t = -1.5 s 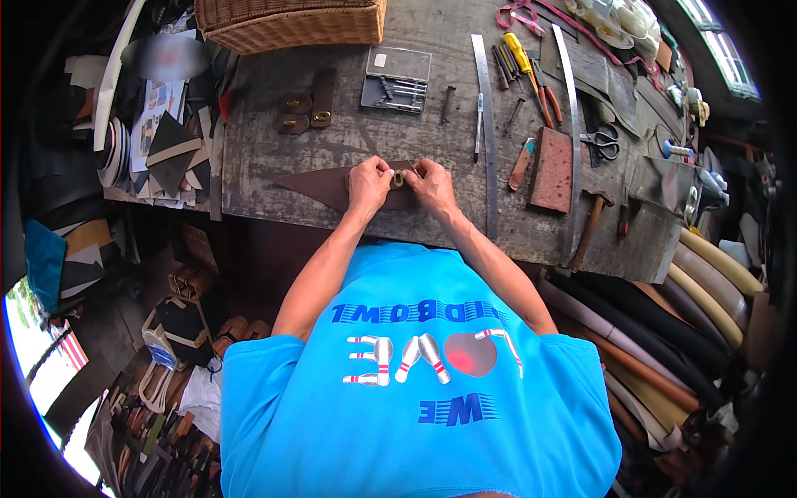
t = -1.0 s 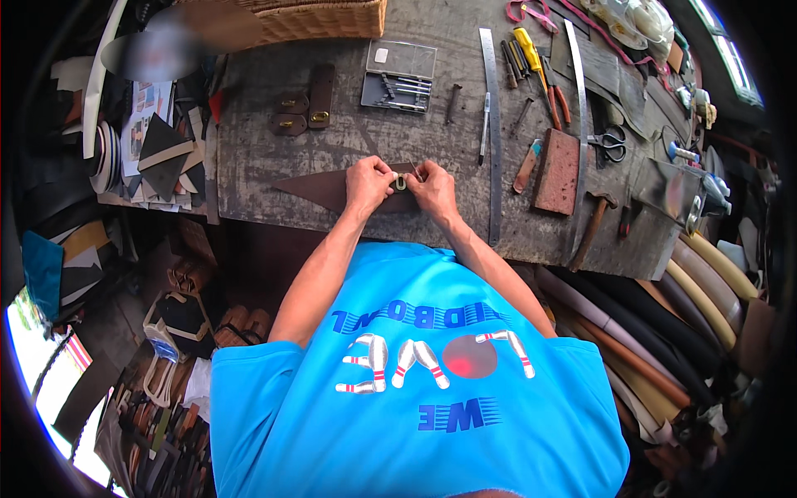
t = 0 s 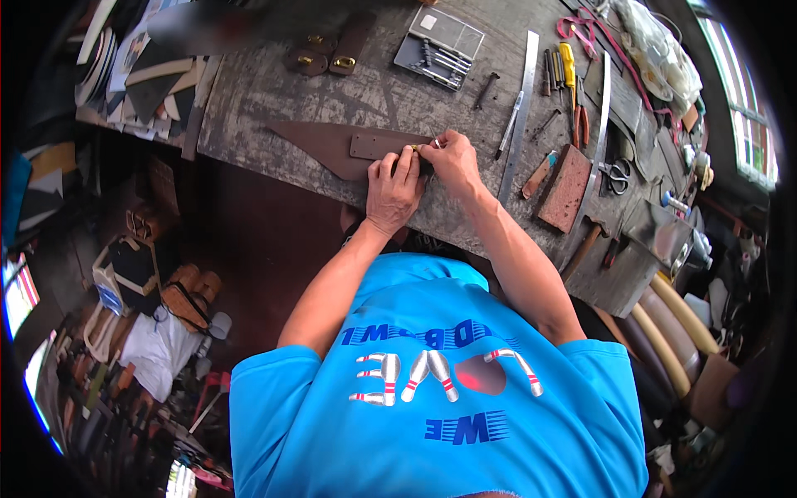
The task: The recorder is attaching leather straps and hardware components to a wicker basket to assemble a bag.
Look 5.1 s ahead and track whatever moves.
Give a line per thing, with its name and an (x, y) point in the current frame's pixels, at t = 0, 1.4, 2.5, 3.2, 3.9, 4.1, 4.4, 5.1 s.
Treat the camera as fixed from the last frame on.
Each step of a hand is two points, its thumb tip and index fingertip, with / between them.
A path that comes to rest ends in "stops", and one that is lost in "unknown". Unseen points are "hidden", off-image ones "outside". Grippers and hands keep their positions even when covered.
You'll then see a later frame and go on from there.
brown leather strap with brass eyelet: (377, 147) (375, 141) (377, 139) (377, 137) (383, 130) stops
small silver precision screwdriver: (437, 143) (419, 144) (422, 141) (421, 140) (427, 139) (422, 144) (431, 137) (424, 141)
right hand: (424, 148)/(437, 150) (442, 149)/(427, 138) (439, 144)/(435, 138) (436, 143)/(435, 138) (446, 144)/(444, 140) (439, 150)/(432, 146) (450, 139)/(441, 131) (440, 143)/(436, 139)

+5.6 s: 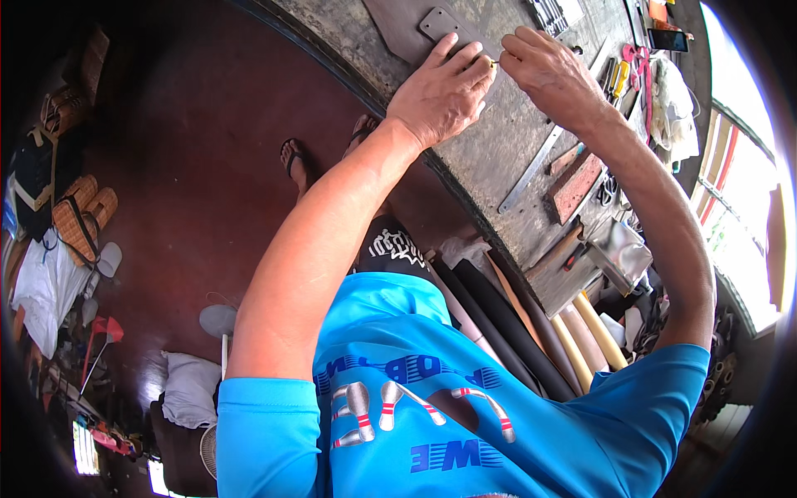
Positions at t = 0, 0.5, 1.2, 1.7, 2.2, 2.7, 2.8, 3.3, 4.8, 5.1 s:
brown leather strap with brass eyelet: (442, 26) (439, 25) (439, 24) (440, 24) (439, 23) (441, 23) (440, 24) (443, 24) (470, 41) (471, 39)
small silver precision screwdriver: (499, 62) (504, 62) (502, 62) (504, 63) (502, 61) (504, 62) (502, 61) (498, 59) (509, 70) (516, 74)
left hand: (479, 98)/(493, 68) (477, 99)/(494, 69) (478, 99)/(491, 67) (479, 99)/(492, 68) (475, 99)/(496, 69) (477, 99)/(494, 68) (478, 99)/(494, 69) (479, 99)/(492, 71) (474, 80)/(474, 53) (477, 84)/(474, 58)
right hand: (519, 68)/(515, 62) (529, 75)/(517, 61) (525, 64)/(518, 57) (521, 65)/(518, 57) (513, 53)/(522, 48) (519, 63)/(518, 55) (518, 59)/(521, 53) (517, 73)/(517, 65) (527, 83)/(524, 77) (521, 79)/(527, 76)

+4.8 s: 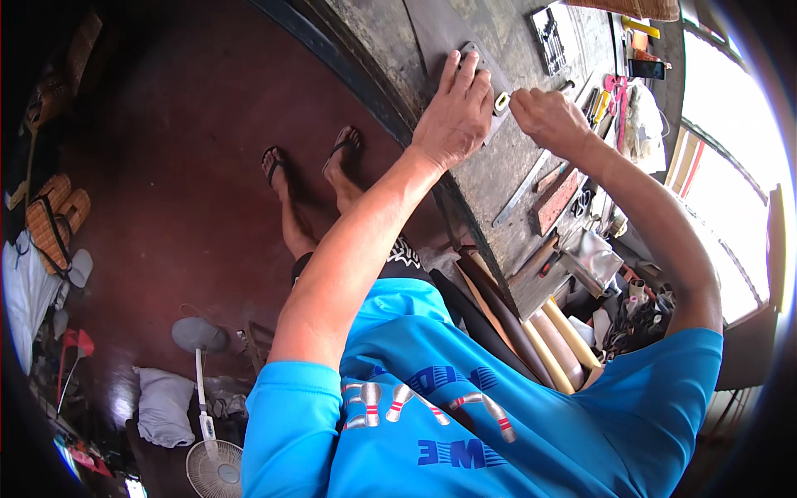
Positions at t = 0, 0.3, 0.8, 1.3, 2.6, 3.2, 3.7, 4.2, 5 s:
brown leather strap with brass eyelet: (486, 72) (488, 71) (487, 89) (471, 84) (543, 106) (556, 169) (548, 158) (511, 107) (499, 139)
small silver precision screwdriver: (512, 100) (516, 102) (504, 100) hidden (561, 144) (595, 168) (596, 157) (535, 152) (523, 156)
left hand: (485, 108)/(488, 83) (489, 112)/(488, 88) (479, 89)/(484, 60) (456, 75)/(466, 56) (519, 112)/(557, 99) (570, 131)/(569, 128) (569, 137)/(566, 130) (518, 114)/(527, 84) (516, 141)/(533, 120)
right hand: (527, 113)/(525, 107) (521, 108)/(526, 106) (504, 104)/(513, 112) (497, 116)/(496, 119) (563, 125)/(541, 136) (581, 167)/(561, 160) (581, 156)/(566, 140) (522, 135)/(516, 131) (525, 137)/(513, 122)

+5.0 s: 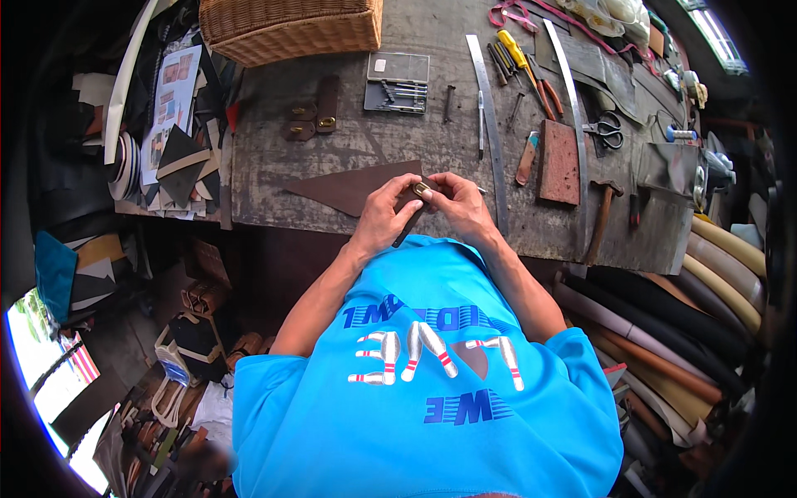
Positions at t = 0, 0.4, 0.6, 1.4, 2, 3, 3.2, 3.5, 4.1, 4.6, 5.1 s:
brown leather strap with brass eyelet: (410, 212) (421, 225) (420, 221) (416, 234) (413, 179) (398, 202) (404, 189) (413, 182) stops
brown leather strap with brass eyelet: (327, 105) (327, 105) (327, 105) (327, 105) (327, 105) (327, 105) (327, 105) (327, 105) (323, 107) (342, 130) (351, 147)
left hand: (420, 202)/(422, 175) (422, 226)/(431, 204) (422, 226)/(428, 200) (416, 251)/(429, 215) (415, 178)/(419, 180) (404, 220)/(400, 213) (396, 200)/(391, 197) (348, 137)/(331, 125) (323, 131)/(328, 128) (339, 161)/(350, 154) (358, 178)/(349, 165)
right hand: (427, 191)/(425, 181) (435, 215)/(433, 203) (432, 219)/(431, 210) (427, 232)/(425, 233) (442, 194)/(426, 197) (416, 218)/(413, 222) (418, 204)/(416, 206) (426, 197)/(425, 200) (423, 196)/(423, 202) (420, 191)/(420, 195) (422, 189)/(422, 190)

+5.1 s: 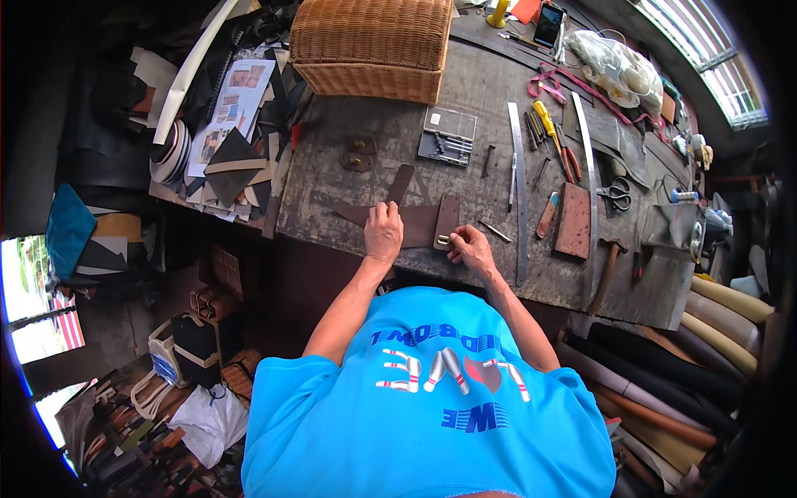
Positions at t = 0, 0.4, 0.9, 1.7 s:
wicker basket with curved lid: (371, 45) (371, 45) (371, 45) (357, 34)
left hand: (398, 216)/(393, 202) (380, 200)/(372, 186) (315, 76)/(287, 52) (299, 91)/(294, 76)
right hand: (454, 233)/(453, 235) (455, 227)/(463, 226) (428, 90)/(464, 59) (415, 104)/(445, 73)

